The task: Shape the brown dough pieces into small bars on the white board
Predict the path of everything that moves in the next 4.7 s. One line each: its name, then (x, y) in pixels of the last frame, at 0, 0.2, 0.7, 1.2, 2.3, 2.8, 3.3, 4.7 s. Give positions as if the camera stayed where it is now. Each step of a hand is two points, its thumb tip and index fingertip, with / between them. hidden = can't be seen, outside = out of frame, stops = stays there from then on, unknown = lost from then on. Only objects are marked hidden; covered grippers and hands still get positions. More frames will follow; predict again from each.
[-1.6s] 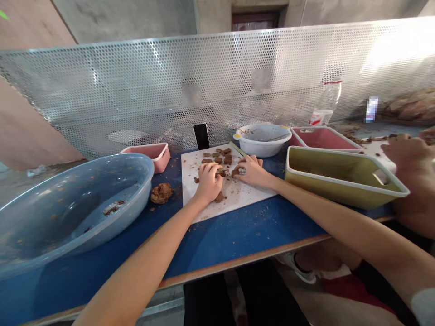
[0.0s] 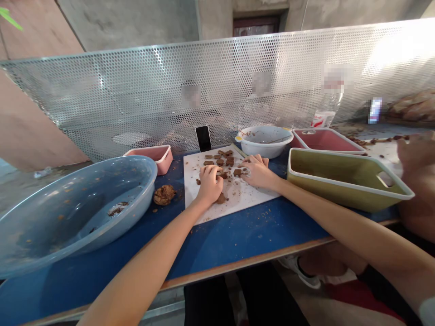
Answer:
brown dough lump: (221, 199) (221, 199) (221, 199) (221, 199) (221, 199) (223, 186) (231, 181) (234, 185)
left hand: (217, 177)/(223, 172) (217, 177)/(223, 172) (217, 177)/(224, 173) (213, 176)/(220, 172) (192, 171)/(198, 165) (190, 171)/(197, 166) (190, 171)/(196, 166) (201, 172)/(210, 167)
right hand: (240, 175)/(237, 170) (246, 175)/(238, 173) (245, 177)/(234, 174) (243, 178)/(237, 173) (223, 203)/(216, 192) (221, 191)/(218, 185) (227, 186)/(226, 182) (232, 187)/(235, 193)

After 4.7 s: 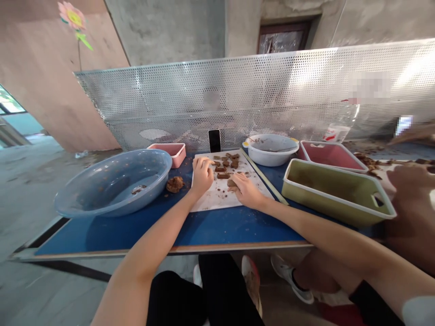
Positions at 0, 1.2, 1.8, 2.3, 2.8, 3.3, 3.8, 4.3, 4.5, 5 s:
brown dough lump: (232, 183) (228, 183) (230, 182) (234, 181) (238, 178) (254, 165) (251, 170) (253, 179) hidden hidden
brown dough piece: hidden hidden hidden hidden (229, 186) (221, 176) (217, 177) (219, 173) (221, 177) (229, 184)
left hand: (207, 169)/(214, 166) (241, 183)/(227, 189) (242, 181)/(232, 189) (239, 176)/(229, 187) (237, 174)/(229, 184) (224, 164)/(226, 170) (219, 165)/(222, 169) (223, 170)/(225, 173) (224, 176)/(229, 178) (230, 184)/(233, 181)
right hand: (230, 185)/(231, 190) (231, 189)/(236, 192) (231, 186)/(238, 190) (231, 183)/(235, 187) (232, 179)/(240, 183) (244, 164)/(246, 159) (246, 168)/(242, 168) (251, 180)/(251, 178) (247, 181)/(245, 183) (246, 183)/(244, 184)

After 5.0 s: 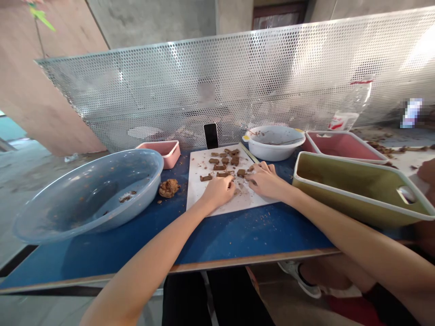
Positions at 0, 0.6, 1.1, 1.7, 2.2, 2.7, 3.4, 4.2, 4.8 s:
brown dough lump: hidden hidden hidden hidden (258, 178) (263, 185) (267, 190) (268, 188) (261, 189)
right hand: (250, 182)/(247, 183) (246, 179)/(246, 182) (252, 168)/(251, 164) (253, 175)/(258, 176) (251, 179)/(257, 176) (256, 186)/(259, 183) (260, 189)/(262, 186) (263, 186)/(260, 186) (259, 194)/(257, 183)

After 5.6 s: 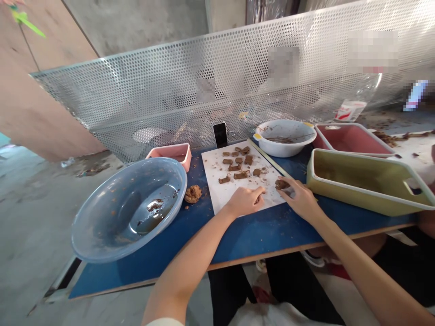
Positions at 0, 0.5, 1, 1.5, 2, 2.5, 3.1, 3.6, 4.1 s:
right hand: (279, 189)/(278, 178) (297, 192)/(279, 189) (282, 191)/(273, 181) (239, 176)/(240, 174) (238, 176)/(238, 176) (239, 176)/(239, 176) (239, 177)/(239, 174) stops

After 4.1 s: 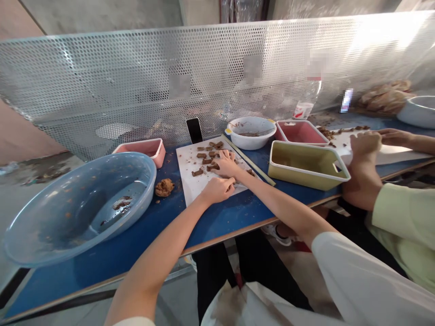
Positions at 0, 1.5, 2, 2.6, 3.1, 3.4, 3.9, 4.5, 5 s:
right hand: (211, 169)/(213, 166) (210, 169)/(212, 166) (210, 169)/(212, 167) (221, 168)/(212, 164) stops

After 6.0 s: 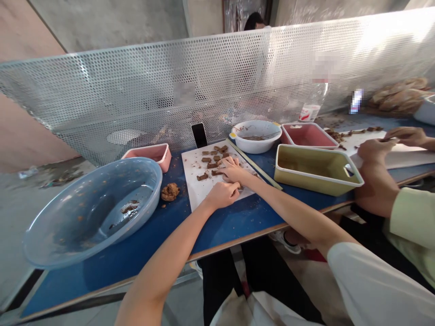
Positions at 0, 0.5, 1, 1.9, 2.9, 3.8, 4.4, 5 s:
brown dough piece: hidden hidden (233, 188) (208, 173) (215, 173) (212, 171) (214, 170) (216, 170)
left hand: (236, 189)/(237, 191) (236, 190)/(238, 191) (235, 185)/(238, 183) (212, 165)/(212, 167) (217, 164)/(215, 174) (215, 167)/(205, 153) (215, 167)/(206, 154) (221, 179)/(209, 153)
right hand: (223, 174)/(217, 173) (224, 174)/(218, 173) (225, 168)/(217, 166) (220, 169)/(213, 163) (217, 174)/(212, 165) (218, 172)/(216, 167) (220, 167)/(219, 161) (219, 170)/(216, 165)

